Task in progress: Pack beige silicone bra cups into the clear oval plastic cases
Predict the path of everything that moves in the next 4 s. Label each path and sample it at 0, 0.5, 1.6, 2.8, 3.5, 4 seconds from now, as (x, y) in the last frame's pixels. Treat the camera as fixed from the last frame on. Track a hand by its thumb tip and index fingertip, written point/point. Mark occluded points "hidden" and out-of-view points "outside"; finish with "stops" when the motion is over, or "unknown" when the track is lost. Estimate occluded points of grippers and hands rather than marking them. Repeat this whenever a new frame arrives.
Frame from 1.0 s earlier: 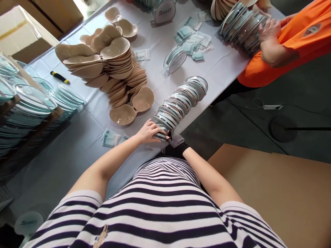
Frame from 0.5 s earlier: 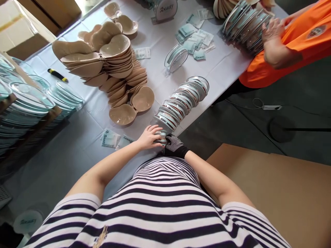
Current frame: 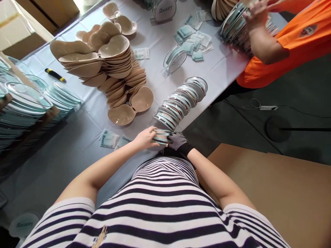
left hand: (158, 143)/(156, 138) (161, 138)/(163, 126) (182, 76)/(179, 75) (176, 73)/(175, 79) (177, 73)/(175, 81) (179, 73)/(179, 77)
right hand: (166, 145)/(167, 141) (177, 121)/(178, 118) (202, 69)/(191, 71) (186, 88)/(184, 87) (186, 80)/(188, 84) (174, 76)/(173, 80)

